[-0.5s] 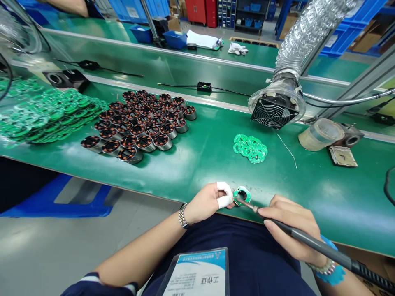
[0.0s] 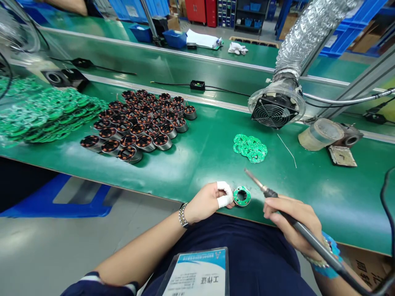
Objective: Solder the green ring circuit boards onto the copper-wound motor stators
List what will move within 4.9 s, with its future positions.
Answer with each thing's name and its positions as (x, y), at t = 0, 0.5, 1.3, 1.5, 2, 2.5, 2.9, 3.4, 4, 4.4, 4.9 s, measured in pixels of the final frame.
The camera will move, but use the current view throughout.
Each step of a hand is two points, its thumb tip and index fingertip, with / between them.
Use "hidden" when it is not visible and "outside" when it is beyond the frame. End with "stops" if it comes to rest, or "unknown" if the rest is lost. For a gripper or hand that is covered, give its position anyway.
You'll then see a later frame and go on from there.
soldering iron: (289, 217) (261, 201) (260, 204) (257, 209) (290, 225) (293, 230) (295, 221) (266, 199) stops
left hand: (237, 202)/(231, 201) (236, 201)/(233, 188) (245, 199)/(240, 201) (244, 201)/(238, 203) (238, 199)/(234, 200) (236, 201)/(234, 202) (236, 200)/(233, 202) (237, 202)/(235, 196) (228, 196)/(234, 193) (236, 190)/(235, 199) (234, 192)/(232, 197)
right hand: (269, 213)/(261, 203) (245, 204)/(246, 188) (250, 199)/(244, 194) (248, 203)/(238, 198) (272, 218)/(266, 205) (271, 222)/(261, 216) (274, 213)/(268, 204) (248, 199)/(249, 185) stops

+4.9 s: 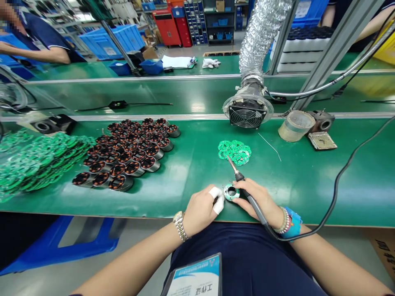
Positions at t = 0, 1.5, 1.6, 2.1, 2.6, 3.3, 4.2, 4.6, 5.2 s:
soldering iron: (249, 197) (256, 190) (256, 191) (257, 191) (257, 193) (262, 198) (253, 201) stops
left hand: (222, 197)/(222, 202) (234, 199)/(235, 182) (233, 199)/(234, 183) (234, 200)/(232, 183) (233, 200)/(232, 183) (236, 205)/(230, 186) (224, 197)/(226, 193) (227, 194)/(225, 201) (225, 194)/(227, 195)
right hand: (235, 199)/(233, 189) (242, 196)/(243, 176) (242, 196)/(243, 176) (241, 197)/(244, 177) (240, 198)/(243, 178) (245, 199)/(246, 182) (239, 204)/(236, 189) stops

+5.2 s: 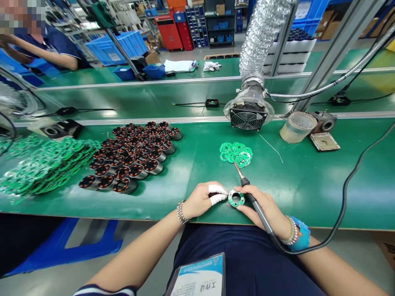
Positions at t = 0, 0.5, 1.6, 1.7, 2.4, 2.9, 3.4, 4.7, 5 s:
soldering iron: (255, 203) (254, 203) (250, 200) (250, 199) (249, 203) (248, 203) (248, 203) (249, 203) (272, 182)
motor stator with green ring board: (236, 198) (237, 198) (234, 197) (233, 196) (232, 196) (232, 197) (232, 196) (232, 196) (229, 191)
left hand: (227, 196)/(229, 197) (228, 197)/(227, 200) (225, 201)/(227, 202) (226, 199)/(226, 206) (224, 195)/(223, 202) (222, 196)/(223, 198) (225, 197)/(224, 197) (229, 199)/(227, 186) (237, 204)/(234, 188)
right hand: (241, 207)/(238, 192) (240, 208)/(238, 192) (237, 205)/(233, 190) (235, 204)/(232, 191) (235, 204)/(233, 193) (234, 205)/(232, 195) (234, 205)/(232, 194) (235, 205)/(233, 192) (258, 181)/(259, 169)

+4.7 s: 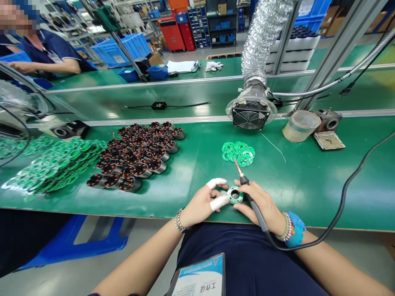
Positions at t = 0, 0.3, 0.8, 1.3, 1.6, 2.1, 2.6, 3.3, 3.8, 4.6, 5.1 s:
soldering iron: (252, 202) (275, 182) (308, 154) (250, 169) (254, 169) (260, 181) (254, 194) (257, 198) (277, 201) (277, 195) (276, 195)
motor stator with green ring board: (235, 195) (231, 189) (211, 105) (125, 113) stops
copper-wound motor stator: (171, 147) (171, 147) (171, 147) (171, 147) (171, 147) (180, 146) (210, 191) (224, 205) (220, 194) (221, 189) (221, 189)
green ring circuit board: hidden hidden hidden hidden hidden (245, 161) (244, 190) stops
left hand: (232, 198)/(229, 185) (239, 203)/(236, 187) (217, 110)/(209, 105) (210, 144)/(207, 128) (179, 168)/(177, 154) (181, 152)/(183, 148) (211, 207)/(204, 179) (228, 216)/(231, 193) (221, 203)/(224, 188) (222, 199)/(226, 181) (222, 199)/(226, 182)
right hand: (238, 204)/(236, 192) (260, 180)/(261, 169) (294, 148)/(295, 144) (243, 170)/(238, 164) (248, 165)/(241, 163) (255, 176)/(247, 173) (246, 196)/(240, 184) (244, 196)/(240, 188) (258, 194)/(253, 189) (260, 196)/(255, 193) (260, 196)/(255, 193)

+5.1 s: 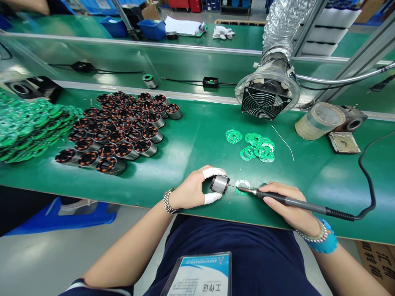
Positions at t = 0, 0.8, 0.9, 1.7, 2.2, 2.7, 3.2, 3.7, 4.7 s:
soldering iron: (284, 199) (288, 200) (274, 203) (275, 200) (274, 200) (243, 198) (243, 197) (255, 195) (253, 199)
copper-wound motor stator: (220, 184) (219, 183) (219, 184) (225, 195) stops
green ring circuit board: (243, 187) (243, 187) (244, 188) (251, 189) (248, 194) (229, 191) (226, 194) stops
left hand: (219, 195)/(226, 176) (219, 195)/(225, 176) (220, 196)/(225, 177) (235, 210)/(233, 183) (233, 207)/(227, 186) (230, 203)/(224, 183) (228, 207)/(229, 196) (220, 205)/(226, 195) (225, 206)/(229, 197)
right hand: (264, 198)/(259, 193) (269, 194)/(263, 189) (262, 200)/(254, 194) (258, 192)/(255, 180) (250, 211)/(255, 186) (226, 204)/(227, 182) (224, 211)/(222, 187) (240, 195)/(240, 176) (245, 194)/(236, 187)

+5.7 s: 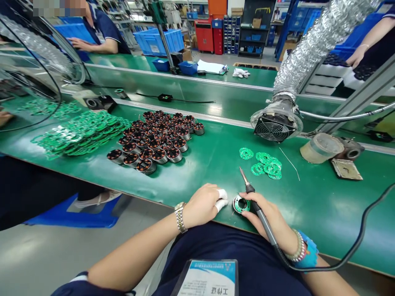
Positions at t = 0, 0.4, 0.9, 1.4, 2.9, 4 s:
soldering iron: (258, 210) (258, 210) (254, 207) (275, 218) (260, 208) (251, 214)
left hand: (225, 201)/(224, 205) (226, 202)/(228, 202) (239, 206)/(234, 204) (236, 200)/(232, 202) (234, 200)/(232, 201) (240, 207)/(235, 209)
right hand: (245, 212)/(242, 198) (245, 212)/(242, 197) (243, 202)/(237, 198) (258, 211)/(253, 205) (247, 211)/(239, 199) (244, 208)/(236, 201)

